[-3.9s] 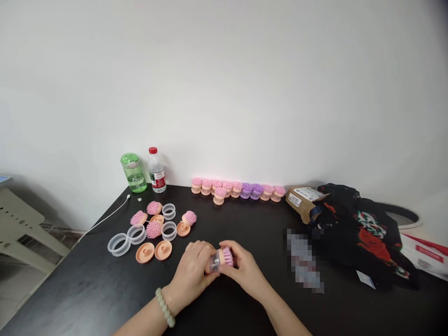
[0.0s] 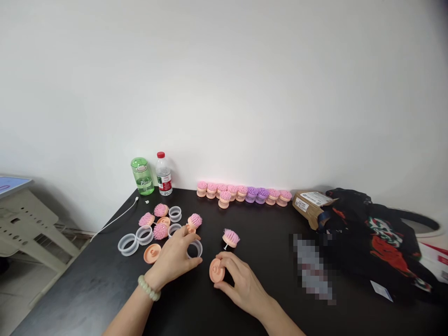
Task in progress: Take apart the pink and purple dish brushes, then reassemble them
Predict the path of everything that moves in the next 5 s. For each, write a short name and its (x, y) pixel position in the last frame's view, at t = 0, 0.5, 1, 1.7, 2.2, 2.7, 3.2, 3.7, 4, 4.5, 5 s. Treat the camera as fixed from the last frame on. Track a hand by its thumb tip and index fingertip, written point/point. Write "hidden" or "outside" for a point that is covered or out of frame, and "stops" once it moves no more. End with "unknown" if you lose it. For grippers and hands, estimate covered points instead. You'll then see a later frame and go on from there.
pink brush head: (230, 238) (230, 238) (229, 240) (200, 221) (200, 228) stops
clear plastic brush body: (194, 249) (192, 258) hidden hidden hidden hidden (179, 248) stops
peach brush cap: (217, 271) (211, 264) (206, 252) (189, 235) (196, 247) stops
pink brush head: (225, 196) (225, 196) (225, 196) (225, 196) (225, 196) (223, 200) (225, 250) (230, 266) stops
clear plastic brush body: (224, 202) (224, 202) (224, 202) (224, 202) (224, 202) (221, 205) (213, 257) (216, 265) (219, 264) stops
peach brush cap: (223, 205) (223, 205) (223, 205) (223, 205) (223, 205) (221, 208) (208, 259) (210, 267) hidden hidden hidden
left hand: (198, 257)/(200, 241) (189, 268)/(196, 249) (205, 281)/(218, 256) (191, 242)/(197, 237) (198, 254)/(201, 232) (203, 259)/(202, 231) (219, 263)/(215, 246) (221, 268)/(221, 259) stops
right hand: (217, 280)/(220, 274) (216, 271)/(213, 266) (225, 265)/(227, 233) (201, 242)/(195, 219) (219, 217)/(221, 200) (222, 202)/(222, 195) (224, 256)/(228, 237) (225, 275)/(223, 260) (222, 276)/(222, 251) stops

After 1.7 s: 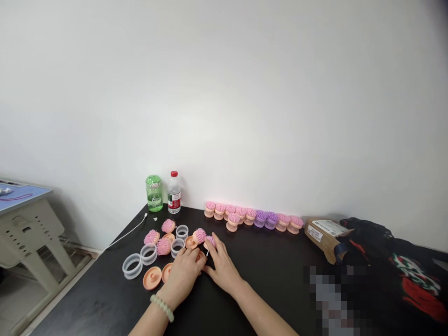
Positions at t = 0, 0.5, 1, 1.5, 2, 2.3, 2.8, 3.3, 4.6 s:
peach brush cap: (200, 257) (208, 271) stops
pink brush head: (233, 218) (233, 218) (233, 222) (237, 278) (243, 297) (244, 293) (243, 294) (244, 293) (251, 266)
clear plastic brush body: (232, 225) (232, 225) (231, 227) (224, 285) (228, 295) (231, 294) (229, 293) (231, 293) (223, 278)
peach brush cap: (232, 229) (232, 229) (230, 231) (218, 288) (221, 297) hidden hidden hidden (229, 291)
left hand: (199, 266)/(206, 261) (206, 282)/(211, 256) (211, 288)/(211, 255) (231, 293)/(227, 273) (234, 300)/(233, 288) (230, 295)/(235, 290) (231, 297)/(234, 288) (231, 298)/(236, 289) (227, 278)/(221, 276)
right hand: (209, 268)/(204, 240) (229, 240)/(231, 222) (232, 224)/(232, 217) (236, 285)/(240, 264) (238, 308)/(235, 289) (235, 309)/(234, 280) (237, 313)/(233, 277) (237, 312)/(234, 279) (226, 317)/(233, 280)

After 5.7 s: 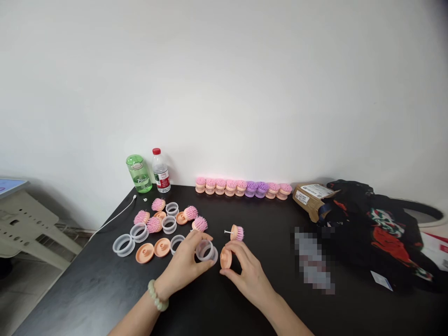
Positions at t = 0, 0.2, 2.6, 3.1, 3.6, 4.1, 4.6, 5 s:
pink brush head: (237, 233) (237, 233) (218, 237) (214, 237) stops
purple brush head: (263, 187) (263, 187) (264, 204) (228, 258) (231, 267) (230, 264) (231, 264) (250, 247)
clear plastic brush body: (261, 192) (261, 192) (260, 208) (219, 273) (221, 274) (220, 268) (222, 267) (216, 257)
purple brush cap: (260, 195) (260, 195) (257, 210) (213, 278) (216, 275) (214, 272) (210, 264) (207, 259)
left hand: (211, 260)/(213, 244) (195, 264)/(209, 249) (221, 262)/(223, 243) (215, 261)/(215, 252) (216, 267)/(221, 260) (216, 266)/(223, 260) (213, 268)/(223, 261) (217, 269)/(213, 244)
right hand: (225, 265)/(223, 253) (224, 270)/(219, 256) (254, 207)/(258, 200) (214, 271)/(219, 241) (217, 285)/(221, 247) (222, 278)/(222, 248) (221, 281)/(219, 252) (241, 256)/(243, 239)

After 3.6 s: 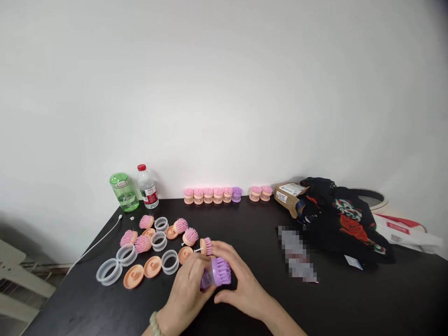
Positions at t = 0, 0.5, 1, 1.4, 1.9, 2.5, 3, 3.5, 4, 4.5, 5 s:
clear plastic brush body: hidden hidden hidden hidden (197, 273) (197, 273) (197, 273) (197, 273) (193, 272) (185, 249) (178, 261)
peach brush cap: hidden hidden hidden (212, 265) (212, 265) (212, 265) (212, 265) (212, 265) (212, 265) (198, 259) (196, 266)
purple brush head: (221, 272) (221, 270) (222, 270) (238, 250) (224, 252) (224, 254) (224, 254) (224, 254) (224, 254) (206, 243) (205, 253)
clear plastic brush body: (209, 276) (209, 274) (211, 274) (204, 264) (194, 254) (208, 271) (200, 287) (189, 294) (180, 300) (186, 287) (192, 275)
purple brush cap: (204, 279) (203, 277) (199, 271) (195, 266) (202, 258) (215, 276) (255, 268) (309, 310) (234, 278) (208, 260) (209, 274)
left hand: (209, 277)/(213, 269) (209, 276)/(214, 268) (206, 279)/(215, 270) (209, 278)/(204, 253) (202, 261)/(197, 241) (216, 273)/(213, 263) (202, 287)/(205, 271) unknown
right hand: (211, 295)/(211, 255) (215, 287)/(212, 256) (214, 290)/(211, 261) (232, 261)/(232, 244) (224, 259)/(225, 239) (214, 292)/(212, 261) (257, 272)/(264, 265) (299, 323)/(299, 304) (233, 294)/(228, 248) (202, 280)/(199, 235) (200, 279)/(205, 237)

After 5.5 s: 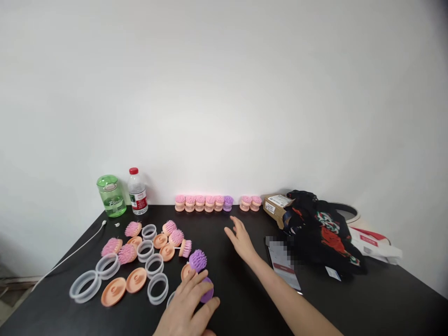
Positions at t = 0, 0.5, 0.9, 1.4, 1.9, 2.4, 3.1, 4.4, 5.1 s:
purple brush cap: (206, 290) (193, 276) (193, 276) hidden hidden hidden hidden hidden hidden
pink brush head: (246, 201) (245, 199) (240, 222) (210, 272) (211, 291) (211, 285) (214, 291) hidden (216, 283)
clear plastic brush body: (245, 205) (241, 217) (238, 228) (197, 278) (195, 293) (200, 290) (202, 293) (201, 289) (200, 307)
peach brush cap: (244, 208) (240, 220) (237, 231) (220, 252) (189, 294) (191, 295) (195, 295) (212, 286) (228, 254)
left hand: (214, 333)/(217, 302) (212, 297)/(214, 301) (198, 293)/(201, 292) (207, 289)/(201, 266) (211, 303)/(199, 285) (204, 296)/(202, 282) (207, 305)/(202, 285) (214, 305)/(199, 283) (197, 317)/(207, 291)
right hand: (227, 227)/(229, 215) (240, 201)/(243, 196) (237, 226)/(238, 220) (204, 284)/(205, 259) (205, 310)/(202, 276) (206, 303)/(203, 268) (208, 307)/(205, 282) (212, 306)/(205, 271) (225, 256)/(232, 252)

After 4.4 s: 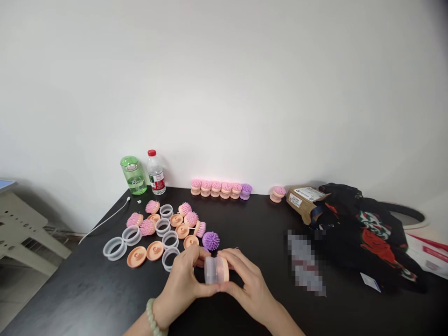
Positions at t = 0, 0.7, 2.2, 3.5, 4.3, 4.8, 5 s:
pink brush head: (190, 219) (190, 219) (187, 216) (176, 202) stops
pink brush head: (200, 229) (200, 229) (194, 223) (182, 211) stops
purple brush head: (211, 241) (211, 241) (205, 232) (189, 219) stops
purple brush cap: hidden hidden (200, 255) (181, 235) stops
pink brush head: hidden (227, 267) (218, 268) (192, 242) (180, 248) stops
clear plastic brush body: (212, 271) (210, 286) (204, 270) (174, 252) (166, 258) stops
peach brush cap: (223, 270) (242, 242) hidden (195, 233) stops
purple dish brush: (246, 191) (246, 191) (246, 191) (246, 191) (226, 231) (218, 255) (216, 263)
left hand: (224, 286)/(210, 263) (207, 293)/(218, 273) (197, 273)/(208, 242) (200, 285)/(209, 261) (216, 262)/(215, 236) (217, 261)/(215, 253) (217, 270)/(211, 254)
right hand: (222, 288)/(216, 254) (238, 243)/(246, 240) (207, 297)/(203, 243) (242, 199)/(246, 187) (231, 230)/(234, 218) (216, 261)/(216, 250) (218, 271)/(215, 252)

